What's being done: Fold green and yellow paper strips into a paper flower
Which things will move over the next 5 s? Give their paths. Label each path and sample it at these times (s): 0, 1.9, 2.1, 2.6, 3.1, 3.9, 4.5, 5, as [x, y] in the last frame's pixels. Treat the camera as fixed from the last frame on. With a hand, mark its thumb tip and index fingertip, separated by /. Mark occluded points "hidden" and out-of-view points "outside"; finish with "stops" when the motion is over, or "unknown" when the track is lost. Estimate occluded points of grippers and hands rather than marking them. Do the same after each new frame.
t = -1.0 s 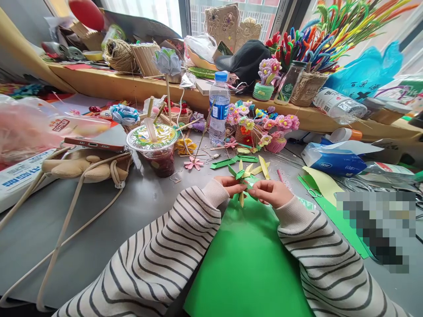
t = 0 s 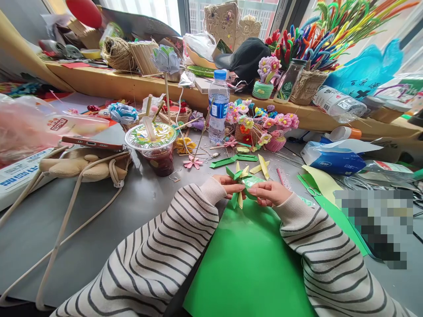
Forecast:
green and yellow paper flower: [239, 180] [239, 185] [239, 185] [237, 185] [236, 185] [251, 168] stops
left hand: [247, 187]/[246, 188] [246, 180]/[243, 191] [244, 180]/[245, 187] [242, 182]/[241, 189] [241, 183]/[240, 188] [250, 191]/[250, 173] stops
right hand: [246, 190]/[252, 198] [249, 195]/[238, 193] [252, 194]/[242, 192] [249, 196]/[241, 196] [247, 197]/[241, 199] [255, 185]/[250, 182] [253, 186]/[246, 176] [250, 186]/[245, 177]

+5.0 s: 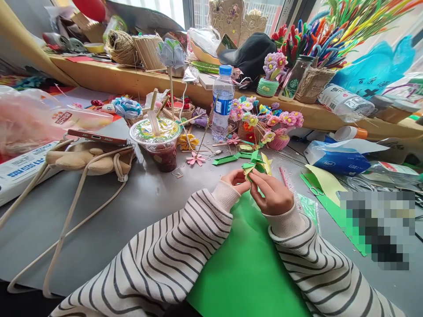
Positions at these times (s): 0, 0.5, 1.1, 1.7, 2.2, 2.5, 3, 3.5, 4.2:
green and yellow paper flower: [251, 166] [250, 161] [247, 162] [245, 162] [254, 170] [254, 170] [254, 172] stops
left hand: [254, 185]/[251, 173] [251, 178]/[246, 168] [250, 177]/[243, 168] [249, 180]/[245, 169] [256, 197]/[252, 180] [254, 190]/[248, 182] [255, 190]/[251, 184] [252, 187]/[249, 184] [256, 192]/[247, 184]
right hand: [253, 183]/[249, 174] [253, 185]/[246, 173] [251, 183]/[246, 170] [257, 177]/[252, 171] [253, 178]/[253, 177] [248, 182]/[252, 183] [248, 182]/[252, 185] stops

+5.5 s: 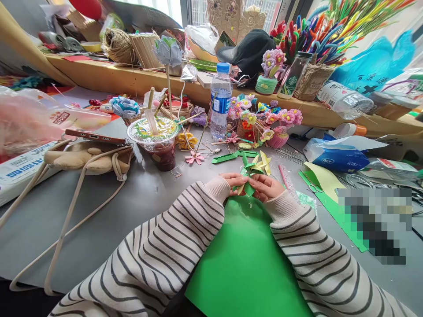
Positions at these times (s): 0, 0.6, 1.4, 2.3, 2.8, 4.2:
green and yellow paper flower: [251, 172] [250, 173] [240, 168] [238, 169] stops
left hand: [250, 179]/[247, 180] [250, 187]/[245, 181] [241, 179]/[238, 177] [242, 181]/[237, 178] [245, 179]/[239, 182] [244, 176]/[239, 180]
right hand: [249, 181]/[250, 182] [248, 181]/[249, 185] [249, 185]/[249, 179] [248, 189]/[238, 184] [250, 189]/[241, 183] [252, 192]/[244, 187]

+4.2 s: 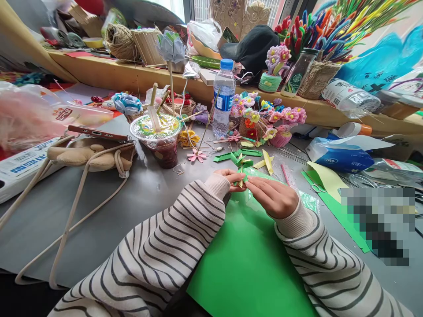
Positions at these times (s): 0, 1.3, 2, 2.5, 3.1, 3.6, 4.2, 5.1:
left hand: [247, 175]/[241, 179] [246, 177]/[242, 178] [247, 178]/[243, 180] [248, 177]/[244, 179] [247, 178]/[242, 180] [248, 175]/[240, 178] [246, 175]/[240, 176] [251, 177]/[242, 165]

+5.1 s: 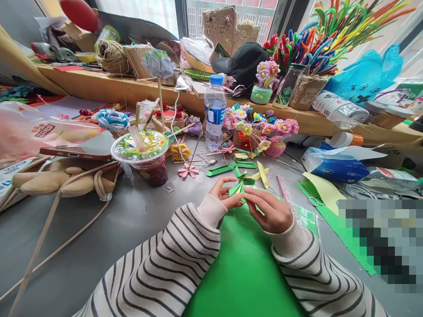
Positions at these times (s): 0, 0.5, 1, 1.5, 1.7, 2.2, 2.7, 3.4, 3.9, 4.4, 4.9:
left hand: [246, 195]/[236, 180] [250, 201]/[239, 181] [249, 202]/[241, 179] [249, 201]/[240, 180] [251, 199]/[240, 179] [251, 197]/[238, 175] [250, 197]/[245, 185] [251, 197]/[242, 187] stops
right hand: [251, 202]/[244, 195] [252, 201]/[246, 192] [251, 203]/[245, 194] [248, 204]/[244, 196] [249, 204]/[244, 196] [250, 204]/[244, 194] [249, 204]/[243, 195] [250, 203]/[244, 197] [253, 194]/[249, 187] [255, 197]/[250, 192] [255, 196]/[251, 192]

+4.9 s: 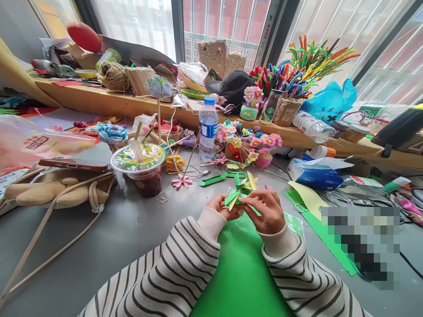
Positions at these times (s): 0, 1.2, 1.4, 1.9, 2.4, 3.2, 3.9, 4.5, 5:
green and yellow paper flower: [239, 193] [241, 196] [244, 198] [229, 194] [234, 195] [230, 193] [230, 196] [231, 199] [236, 194]
left hand: [243, 206]/[234, 199] [245, 210]/[237, 200] [240, 222]/[243, 198] [234, 199]/[228, 186] [236, 204]/[231, 192] [236, 200]/[230, 193] [237, 203]/[232, 194] [236, 201]/[237, 197] [237, 208]/[232, 189]
right hand: [245, 204]/[241, 200] [246, 201]/[246, 200] [250, 203]/[248, 203] [251, 198]/[248, 189] [242, 202]/[241, 208] [238, 196]/[240, 204] [238, 200]/[242, 207] [243, 207]/[237, 199] [244, 201]/[242, 202]

